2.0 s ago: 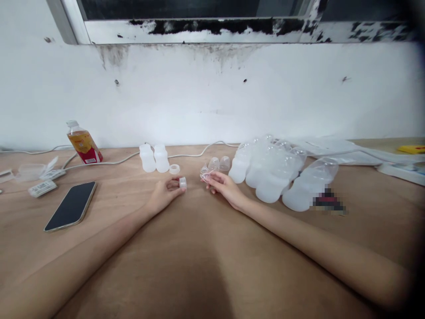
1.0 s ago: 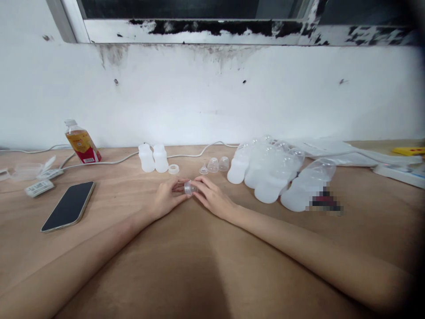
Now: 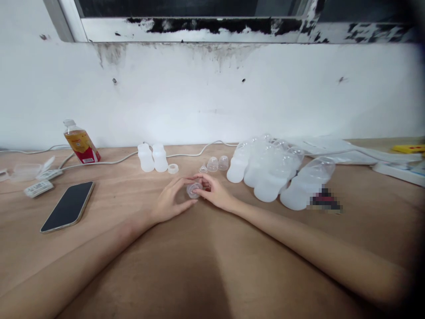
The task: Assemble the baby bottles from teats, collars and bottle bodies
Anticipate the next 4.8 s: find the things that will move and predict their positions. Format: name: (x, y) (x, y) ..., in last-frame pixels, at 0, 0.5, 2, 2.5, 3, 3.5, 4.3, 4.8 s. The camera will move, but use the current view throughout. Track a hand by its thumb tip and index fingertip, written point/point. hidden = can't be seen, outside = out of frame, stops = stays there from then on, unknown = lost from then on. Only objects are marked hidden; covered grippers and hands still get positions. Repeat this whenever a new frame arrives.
left hand: (195, 198)/(196, 184) (191, 191)/(190, 189) (188, 197)/(189, 193) (187, 195)/(189, 190) (188, 196)/(190, 190) (190, 187)/(189, 186) stops
right hand: (194, 191)/(191, 180) (197, 189)/(189, 186) (197, 196)/(191, 191) (196, 196)/(188, 190) (197, 195)/(188, 188) (195, 187)/(188, 181) (193, 191)/(190, 188) (193, 188)/(190, 187)

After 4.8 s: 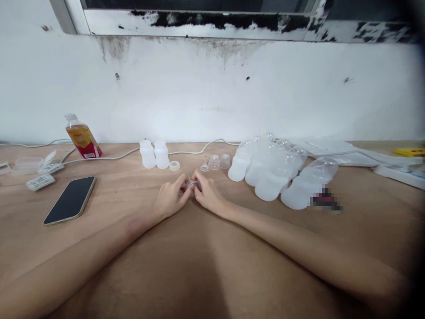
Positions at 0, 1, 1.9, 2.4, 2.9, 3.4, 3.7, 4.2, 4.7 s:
translucent screw collar: (191, 185) (190, 185) (190, 186) (191, 185) (191, 183) (196, 175) (199, 175) (201, 173) (201, 168)
clear silicone teat: (191, 184) (190, 187) (190, 189) (191, 188) (191, 183) (196, 176) (199, 176) (201, 174) (203, 170)
frosted baby bottle body: (161, 155) (161, 155) (161, 155) (161, 155) (161, 155) (162, 156) (171, 176) (180, 176) (179, 178)
left hand: (192, 187)/(190, 186) (187, 182)/(187, 182) (189, 183)/(189, 180) (188, 184)/(189, 180) (189, 188)/(190, 179) (168, 154)/(170, 141) (178, 176)/(176, 152) (184, 186)/(178, 169) (183, 187)/(176, 171)
right hand: (195, 185)/(192, 184) (192, 181)/(188, 181) (193, 183)/(190, 183) (193, 182)/(190, 183) (191, 184)/(186, 176) (194, 181)/(192, 168) (197, 182)/(195, 169) (202, 173)/(199, 166) (206, 169)/(206, 159)

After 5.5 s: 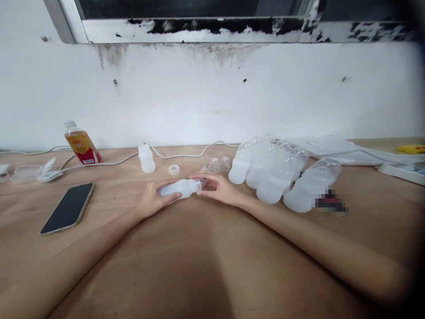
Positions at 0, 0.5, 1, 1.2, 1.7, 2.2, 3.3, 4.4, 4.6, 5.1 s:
translucent screw collar: (198, 185) (198, 184) (198, 185) (197, 182) (196, 183) (196, 182) (187, 172) (183, 169) (186, 173) (188, 176)
clear silicone teat: (205, 184) (205, 184) (204, 182) (204, 182) (204, 182) (203, 181) (193, 168) (189, 161) (192, 169) (195, 174)
frosted baby bottle body: (179, 189) (178, 188) (179, 188) (178, 186) (178, 187) (178, 188) (172, 180) (170, 179) (171, 183) (173, 184)
clear dome cap: (224, 164) (224, 164) (224, 164) (224, 164) (224, 164) (224, 164) (221, 163) (200, 174) stops
left hand: (181, 194)/(181, 183) (181, 195)/(180, 179) (182, 196)/(181, 179) (181, 194)/(180, 177) (182, 195)/(181, 178) (183, 197)/(182, 177) (176, 186)/(171, 172) (174, 183)/(170, 174) (177, 186)/(173, 174) (178, 188)/(175, 175)
right hand: (199, 194)/(190, 179) (199, 193)/(191, 178) (201, 180)/(194, 179) (198, 192)/(194, 175) (199, 191)/(194, 171) (195, 189)/(193, 178) (212, 164)/(214, 156) (205, 175)/(203, 175) (208, 173)/(204, 173) (208, 175)/(204, 168)

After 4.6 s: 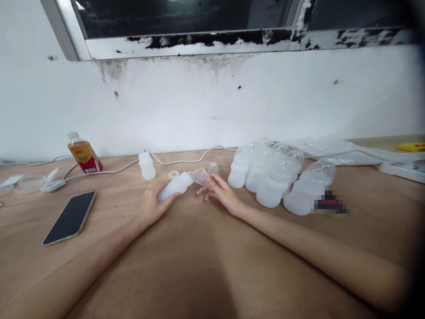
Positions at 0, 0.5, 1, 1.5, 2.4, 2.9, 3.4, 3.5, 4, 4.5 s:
translucent screw collar: (186, 179) (188, 182) (195, 188) (199, 191) (239, 174) (245, 169) (251, 165) stops
clear silicone teat: (192, 175) (195, 179) (202, 185) (205, 186) hidden hidden hidden hidden hidden hidden
frosted baby bottle body: (172, 189) (173, 190) (178, 197) (181, 202) (236, 189) (248, 185) stops
clear dome cap: (200, 177) (201, 180) (205, 185) (207, 186) (241, 164) (247, 161) (253, 158) stops
left hand: (178, 192)/(173, 180) (179, 194)/(176, 181) (182, 202)/(182, 186) (188, 204)/(188, 194) (187, 203)/(187, 193) (188, 204)/(189, 195) (190, 222)/(186, 193) (190, 223)/(187, 194) (190, 221)/(187, 194) (178, 183)/(179, 171)
right hand: (207, 179)/(204, 178) (208, 181)/(204, 174) (203, 191)/(200, 179) (206, 192)/(201, 182) (239, 174)/(240, 166) (249, 168)/(246, 151) (192, 226)/(188, 200) (193, 225)/(188, 200) (193, 224)/(188, 201) (195, 184)/(197, 170)

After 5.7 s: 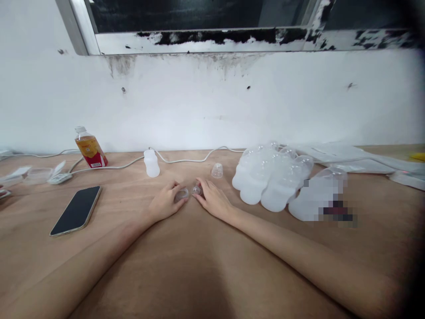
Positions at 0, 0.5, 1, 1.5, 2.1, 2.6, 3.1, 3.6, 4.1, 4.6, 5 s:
translucent screw collar: (182, 195) (182, 194) (181, 194) (182, 196) (188, 190) (190, 194) (194, 194) (194, 196) stops
right hand: (196, 193)/(195, 181) (198, 191)/(197, 189) (198, 191)/(198, 189) (200, 194)/(199, 190) (204, 188)/(196, 179) (198, 196)/(187, 183) (196, 191)/(191, 189) (196, 191)/(195, 194) (196, 192)/(195, 194) (197, 197)/(191, 193) (195, 200)/(192, 193)

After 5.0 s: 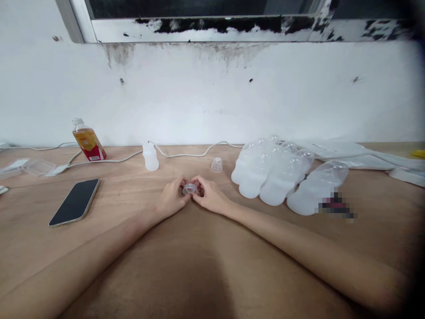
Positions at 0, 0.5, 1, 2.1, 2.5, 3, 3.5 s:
translucent screw collar: (190, 189) (190, 188) (188, 185) (190, 187) (192, 187) (195, 179) (196, 179)
frosted baby bottle body: (150, 157) (150, 157) (150, 157) (150, 157) (150, 157) (150, 157) (176, 174)
left hand: (188, 193)/(190, 186) (188, 192)/(189, 187) (187, 188)/(186, 183) (187, 186)/(189, 183) (189, 187)/(190, 182) (158, 158)/(139, 146) (183, 185)/(180, 173)
right hand: (194, 194)/(191, 186) (194, 192)/(189, 186) (193, 187)/(189, 181) (192, 184)/(188, 181) (193, 185)/(189, 185) (193, 180)/(191, 171) (197, 174)/(192, 172)

